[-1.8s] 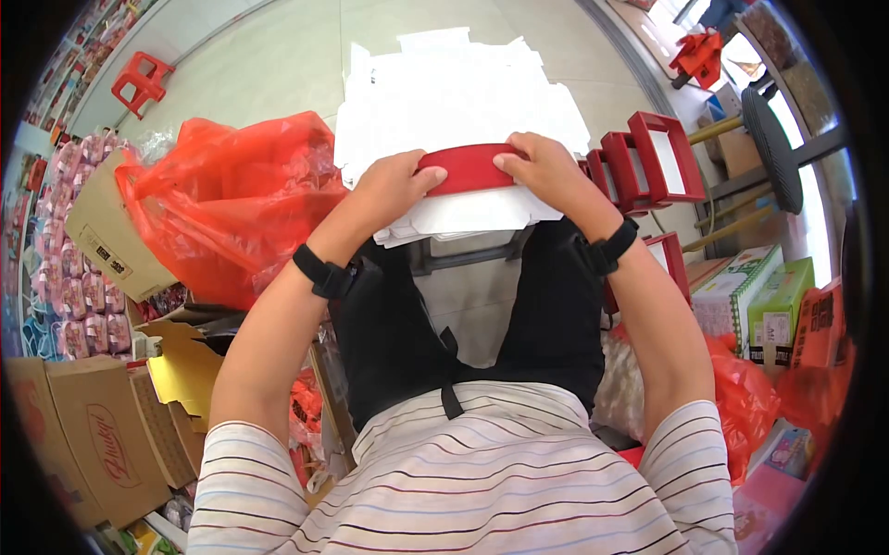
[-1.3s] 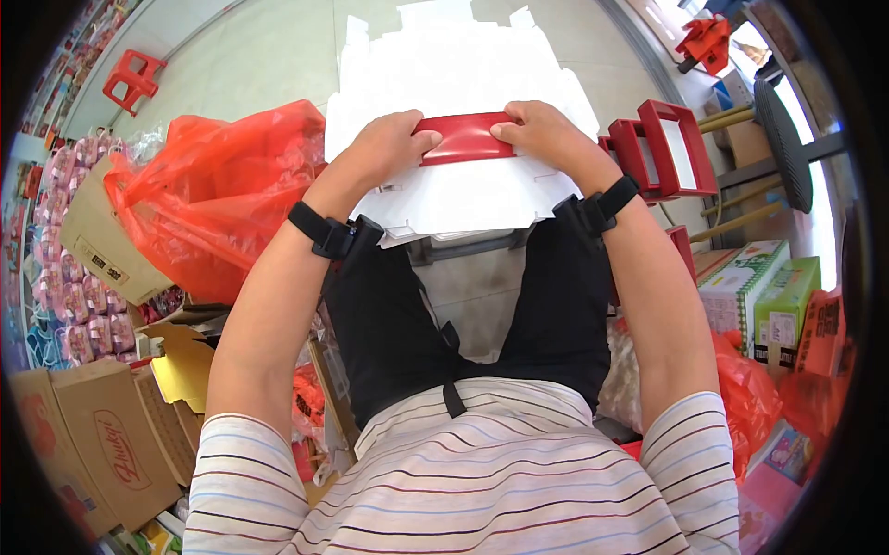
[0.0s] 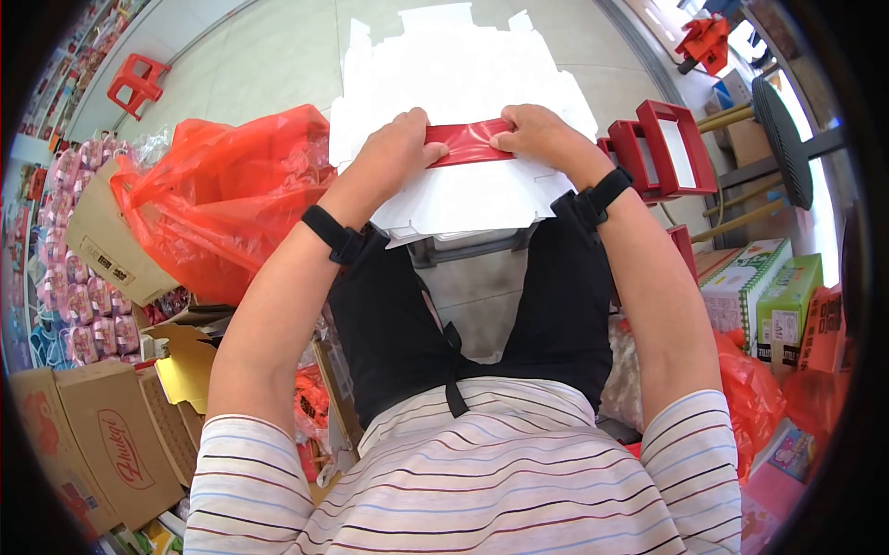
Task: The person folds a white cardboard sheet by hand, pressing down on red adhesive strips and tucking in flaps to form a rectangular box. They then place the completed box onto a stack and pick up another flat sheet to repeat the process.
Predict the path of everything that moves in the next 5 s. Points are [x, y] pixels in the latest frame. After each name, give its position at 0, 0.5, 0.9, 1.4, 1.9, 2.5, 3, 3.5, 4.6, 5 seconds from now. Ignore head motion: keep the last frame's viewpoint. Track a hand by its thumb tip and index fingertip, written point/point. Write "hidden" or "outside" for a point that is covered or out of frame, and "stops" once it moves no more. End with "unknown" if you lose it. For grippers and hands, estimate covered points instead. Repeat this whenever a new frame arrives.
red and white cardboard box blank: [458, 90] [460, 88] [461, 86] [466, 98] [464, 96] [469, 101] [463, 98] [466, 111] [459, 128] [458, 141]
left hand: [442, 143]/[421, 136] [450, 166]/[440, 147] [438, 154]/[435, 147] [443, 160]/[441, 150] [441, 169]/[446, 139] [442, 209]/[429, 167] [442, 205]/[427, 166] [430, 146]/[398, 132] [482, 220]/[477, 190] [473, 255]/[497, 243]
right hand: [494, 141]/[509, 134] [492, 141]/[500, 116] [504, 141]/[500, 137] [513, 159]/[521, 157] [512, 151]/[515, 133] [516, 200]/[521, 157] [515, 196]/[515, 158] [604, 145]/[599, 119] [579, 147]/[575, 157] [547, 153]/[560, 152]

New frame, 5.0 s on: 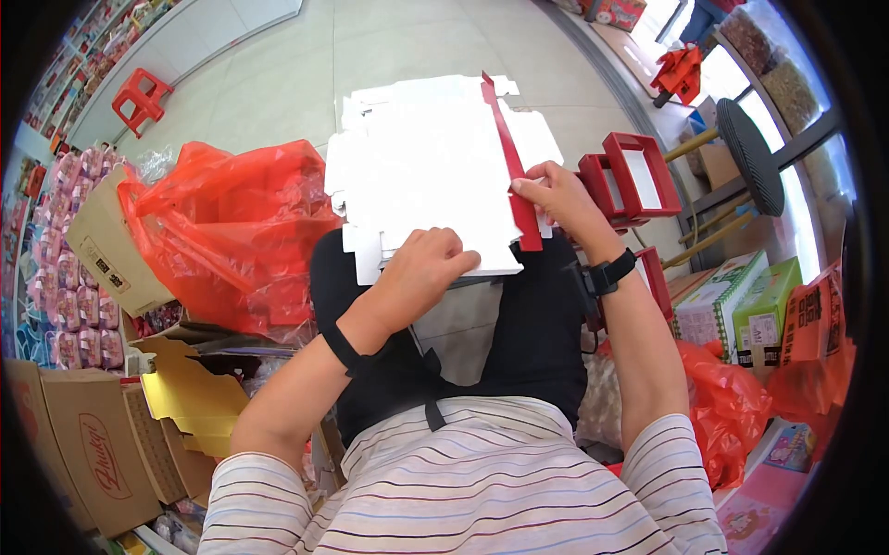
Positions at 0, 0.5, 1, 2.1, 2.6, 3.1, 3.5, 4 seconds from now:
red and white cardboard box blank: [438, 173] [427, 182] [443, 182] [454, 182] [463, 177] [464, 171] stops
left hand: [449, 273]/[470, 261] [337, 228]/[338, 216] [376, 224]/[385, 202] [399, 224]/[401, 207] [434, 213]/[425, 212] [440, 214]/[433, 209] [447, 196]/[443, 186] [459, 207]/[454, 206]
right hand: [515, 183]/[529, 183] [507, 197]/[520, 171] [523, 212]/[506, 202] [523, 236]/[510, 222] [508, 206]/[514, 216] [496, 206]/[509, 208] [492, 211]/[504, 208] [518, 220]/[509, 205]

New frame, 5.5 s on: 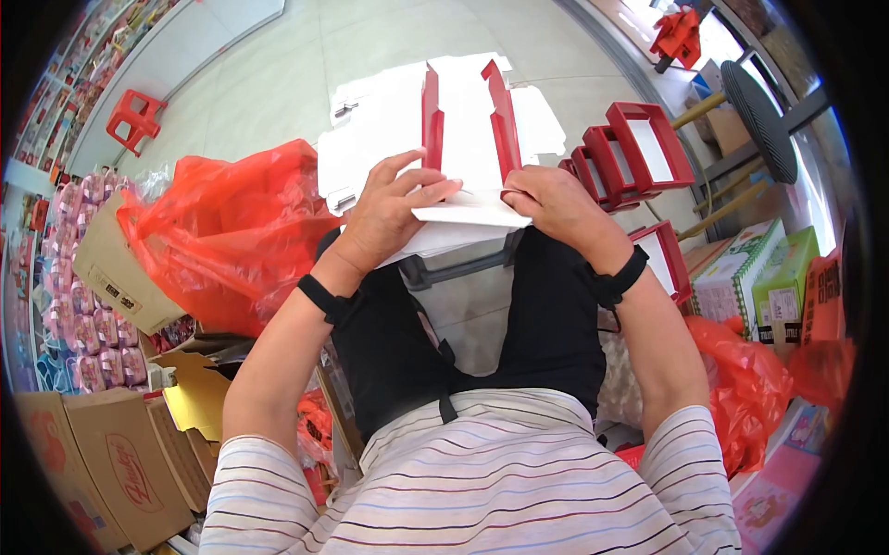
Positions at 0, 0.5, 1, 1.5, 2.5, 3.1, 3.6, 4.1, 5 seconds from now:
red and white cardboard box blank: [469, 143] [479, 148] [481, 144] [481, 141] [478, 137] [474, 136] [456, 147] [439, 142] [424, 166]
left hand: [427, 209]/[464, 182] [448, 222]/[476, 202] [457, 200]/[446, 166] [463, 213]/[461, 188] [455, 206]/[464, 202] [454, 215]/[460, 208] [398, 159]/[419, 148] [473, 184]/[467, 145] [389, 226]/[399, 201]
right hand: [511, 197]/[516, 195] [529, 228]/[519, 211] [512, 195]/[530, 205] [510, 217]/[523, 183] [504, 202]/[499, 203] [507, 207]/[501, 208] [506, 211]/[500, 213] [522, 195]/[499, 154] [496, 194]/[482, 172]

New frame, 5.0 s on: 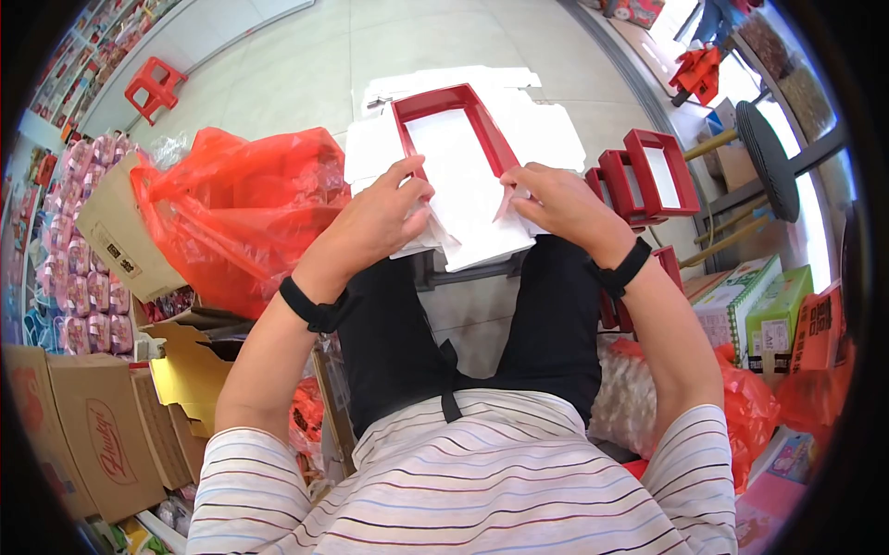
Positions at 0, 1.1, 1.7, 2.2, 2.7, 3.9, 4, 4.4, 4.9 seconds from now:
red and white cardboard box blank: [456, 164] [468, 171] [470, 166] [470, 166] [469, 163] [473, 163] [476, 161] [480, 158] [489, 163]
left hand: [415, 217]/[427, 194] [438, 222]/[438, 214] [455, 204]/[444, 204] [453, 208]/[442, 206] [457, 207]/[456, 199] [417, 251]/[427, 225] [419, 245]/[428, 221] [428, 223]/[447, 191] [452, 220]/[479, 203]
right hand: [519, 199]/[508, 177] [503, 208]/[517, 214] [501, 208]/[515, 212] [499, 210]/[509, 213] [515, 210]/[503, 202] [510, 209]/[514, 208] [511, 209]/[515, 207] [514, 207]/[519, 205] [531, 231]/[522, 217]

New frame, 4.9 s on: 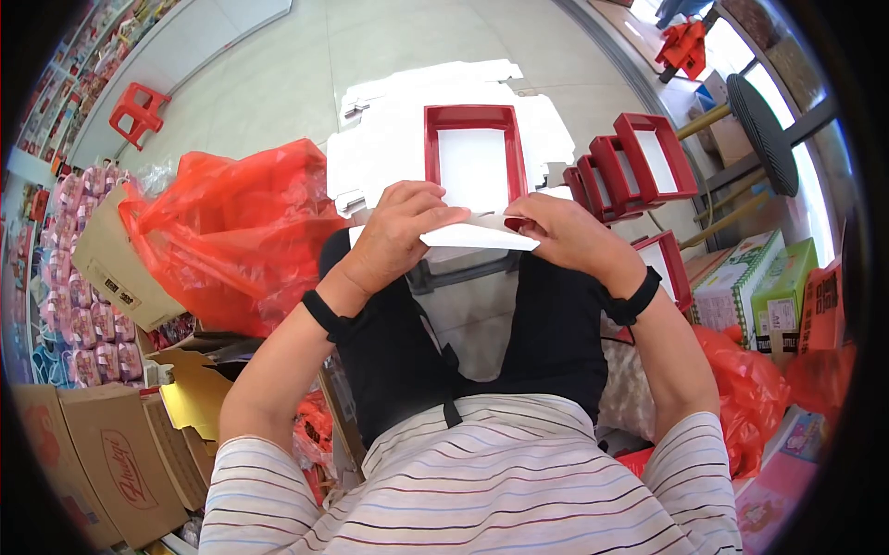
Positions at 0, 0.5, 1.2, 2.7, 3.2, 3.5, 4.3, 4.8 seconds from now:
red and white cardboard box blank: [472, 166] [476, 163] [468, 153] stops
left hand: [439, 229]/[466, 210] [446, 225]/[459, 210] [451, 202]/[428, 145] [449, 216]/[456, 206] [450, 214]/[446, 202] [448, 210]/[447, 197] [452, 215]/[448, 198] [456, 218]/[455, 199]
right hand: [522, 234]/[512, 219] [507, 219]/[509, 214] [506, 198]/[521, 151] [496, 206]/[484, 203] stops

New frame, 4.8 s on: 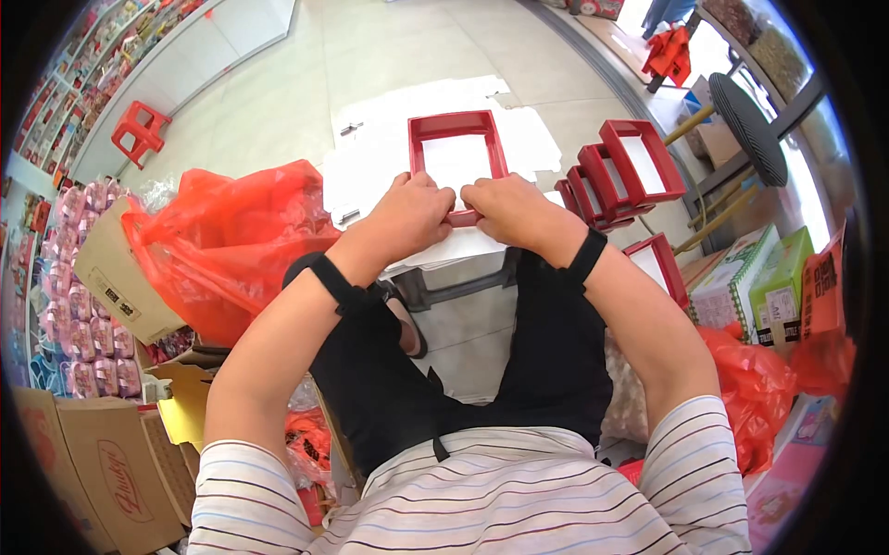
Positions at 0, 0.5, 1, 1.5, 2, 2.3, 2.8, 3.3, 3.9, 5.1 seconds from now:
red and white cardboard box blank: [457, 160] [653, 187] [674, 269] [667, 265] [659, 246] stops
red and white cardboard box blank: [372, 155] [372, 155] [372, 155] [372, 155] [372, 155] [372, 155] [439, 163] [439, 150] stops
left hand: [446, 226]/[445, 208] [435, 265]/[442, 211] [431, 267]/[449, 210] [435, 266]/[447, 211] [440, 264]/[445, 214] [440, 262]/[445, 214] [442, 261]/[443, 212] [428, 218]/[426, 207] [427, 184]/[411, 189] [426, 191]/[410, 190]
right hand: [483, 212]/[473, 208] [639, 250]/[649, 244] [653, 300]/[661, 300] [655, 295]/[667, 284] [545, 226]/[543, 191] [514, 248]/[502, 203] [516, 238]/[506, 205] [503, 203]/[500, 194] [491, 184]/[506, 184] [487, 184]/[500, 182]

